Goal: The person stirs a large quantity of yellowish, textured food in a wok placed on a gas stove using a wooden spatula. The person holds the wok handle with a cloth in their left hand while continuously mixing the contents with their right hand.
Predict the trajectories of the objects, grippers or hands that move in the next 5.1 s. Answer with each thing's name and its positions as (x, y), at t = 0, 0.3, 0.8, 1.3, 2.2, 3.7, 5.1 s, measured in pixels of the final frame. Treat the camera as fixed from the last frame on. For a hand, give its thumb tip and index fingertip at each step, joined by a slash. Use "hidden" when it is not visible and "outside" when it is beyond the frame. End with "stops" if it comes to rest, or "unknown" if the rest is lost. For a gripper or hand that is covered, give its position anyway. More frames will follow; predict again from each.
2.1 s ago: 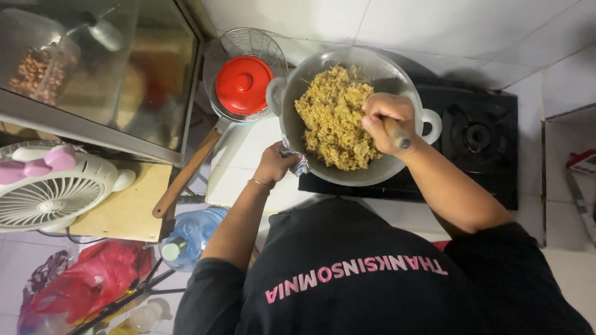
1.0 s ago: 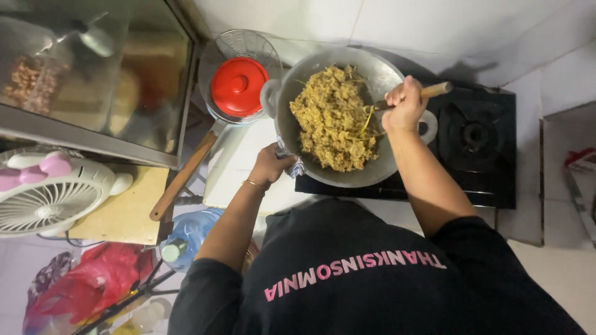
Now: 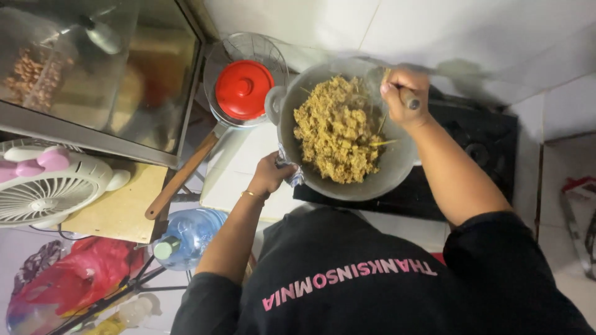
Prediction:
wooden-handled metal spatula: (395, 90) (395, 88) (401, 98) (396, 146) (397, 99) (376, 149) (419, 126)
right hand: (382, 82)/(390, 97) (385, 75)/(388, 90) (410, 82)/(408, 100) (385, 158)/(399, 162) (391, 86)/(394, 101) (352, 152)/(369, 164) (450, 99)/(426, 122)

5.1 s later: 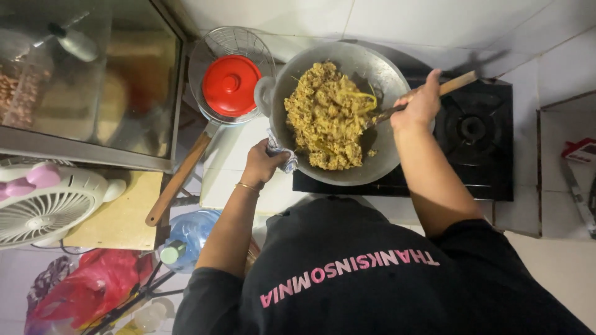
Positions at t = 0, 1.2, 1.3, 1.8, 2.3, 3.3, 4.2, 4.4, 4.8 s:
wooden-handled metal spatula: (410, 103) (447, 68) (452, 65) (386, 96) (387, 106) (425, 91) (378, 120) (363, 132) (357, 111)
yellowish textured food: (328, 116) (335, 115) (336, 116) (333, 118) (331, 113) (336, 110) (329, 116) (329, 112) (330, 104)
right hand: (439, 72)/(417, 98) (509, 19)/(480, 30) (517, 14)/(489, 28) (367, 70)/(378, 93) (388, 84)/(383, 98) (474, 55)/(460, 61) (375, 98)/(374, 120) (349, 117)/(354, 136) (355, 91)/(354, 105)

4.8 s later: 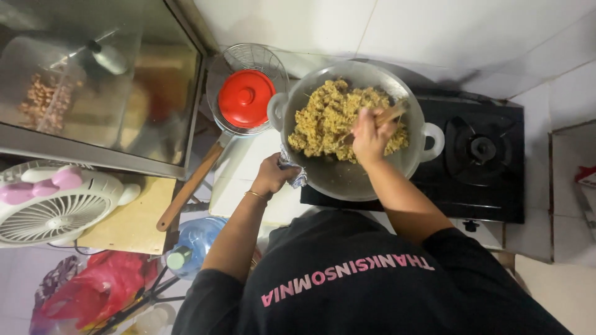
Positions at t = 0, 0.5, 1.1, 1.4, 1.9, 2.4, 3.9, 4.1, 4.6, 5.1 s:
wooden-handled metal spatula: (367, 128) (416, 118) (434, 135) (370, 153) (347, 118) (403, 116) (342, 90) (379, 88) (430, 117) (434, 152)
yellowish textured food: (341, 120) (347, 121) (348, 125) (340, 123) (340, 117) (348, 123) (354, 119) (348, 121) (356, 125) (358, 126)
right hand: (366, 108)/(364, 122) (448, 92)/(434, 111) (487, 104)/(459, 123) (373, 133)/(372, 150) (346, 98)/(341, 113) (431, 94)/(417, 105) (342, 69)/(335, 87) (399, 62)/(392, 73) (475, 96)/(453, 107) (463, 136)/(471, 130)

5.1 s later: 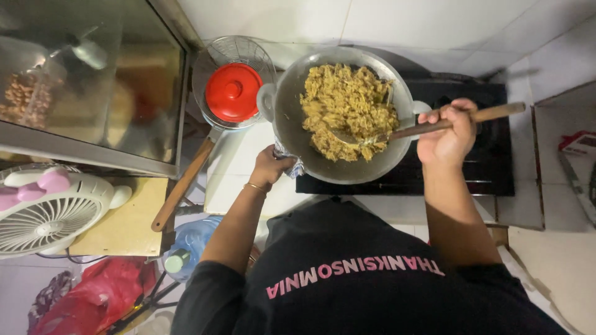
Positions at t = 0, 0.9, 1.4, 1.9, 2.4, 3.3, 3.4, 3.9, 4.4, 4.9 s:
wooden-handled metal spatula: (424, 128) (381, 98) (397, 88) (398, 96) (388, 97) (379, 83) (380, 82) (373, 78) (393, 95) (392, 99)
yellowish textured food: (347, 110) (343, 106) (344, 107) (340, 109) (340, 109) (338, 110) (337, 109) (340, 100) (336, 106) (331, 110)
right hand: (450, 109)/(457, 103) (365, 96)/(367, 95) (396, 74)/(387, 87) (409, 80)/(401, 88) (380, 103)/(376, 105) (371, 71)/(376, 83) (370, 73)/(373, 82) (369, 76)/(370, 83) (386, 79)/(387, 104) (409, 77)/(401, 93)

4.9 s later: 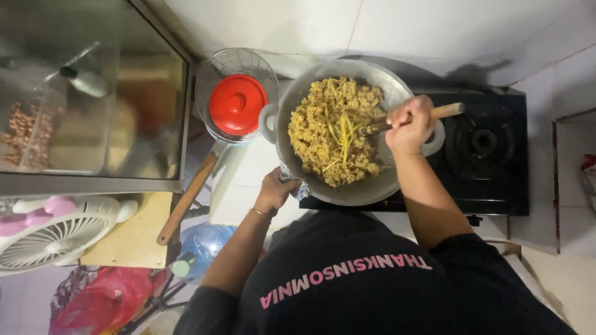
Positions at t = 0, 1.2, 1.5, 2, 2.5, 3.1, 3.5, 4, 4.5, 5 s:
wooden-handled metal spatula: (400, 121) (355, 196) (374, 168) (392, 110) (398, 104) (408, 114) (422, 112) (339, 188) (379, 108) (378, 105)
blue and white patterned cloth: (296, 185) (298, 184) (297, 184) (296, 185) (297, 186) (296, 186) (298, 184) (299, 185) (297, 183) (287, 175)
left hand: (301, 184)/(294, 177) (304, 181)/(296, 174) (302, 183)/(294, 176) (302, 182)/(295, 176) (301, 184)/(294, 177) (300, 183)/(294, 176) (303, 182)/(296, 174) (303, 181)/(297, 174) (299, 178)/(293, 171) (289, 170)/(284, 161)
right hand: (419, 99)/(410, 115) (334, 236)/(338, 225) (349, 198)/(355, 193) (372, 109)/(380, 110) (386, 94)/(385, 102) (423, 99)/(417, 105) (448, 97)/(440, 103) (318, 225)/(317, 215) (373, 97)/(379, 106) (370, 93)/(378, 103)

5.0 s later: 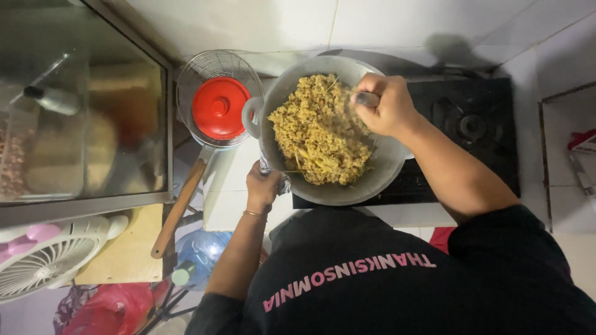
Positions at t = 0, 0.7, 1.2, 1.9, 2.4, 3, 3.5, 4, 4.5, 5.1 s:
wooden-handled metal spatula: (361, 102) (375, 106) (391, 111) (347, 186) (374, 133) (387, 120) (395, 142) (401, 87) (377, 94) (386, 140)
right hand: (352, 91)/(362, 101) (371, 86)/(368, 99) (415, 90)/(410, 102) (328, 223)/(333, 213) (356, 136)/(364, 137) (383, 120)/(385, 113) (389, 150)/(389, 127) (409, 100)/(403, 77) (385, 96)/(389, 102) (389, 147)/(383, 133)

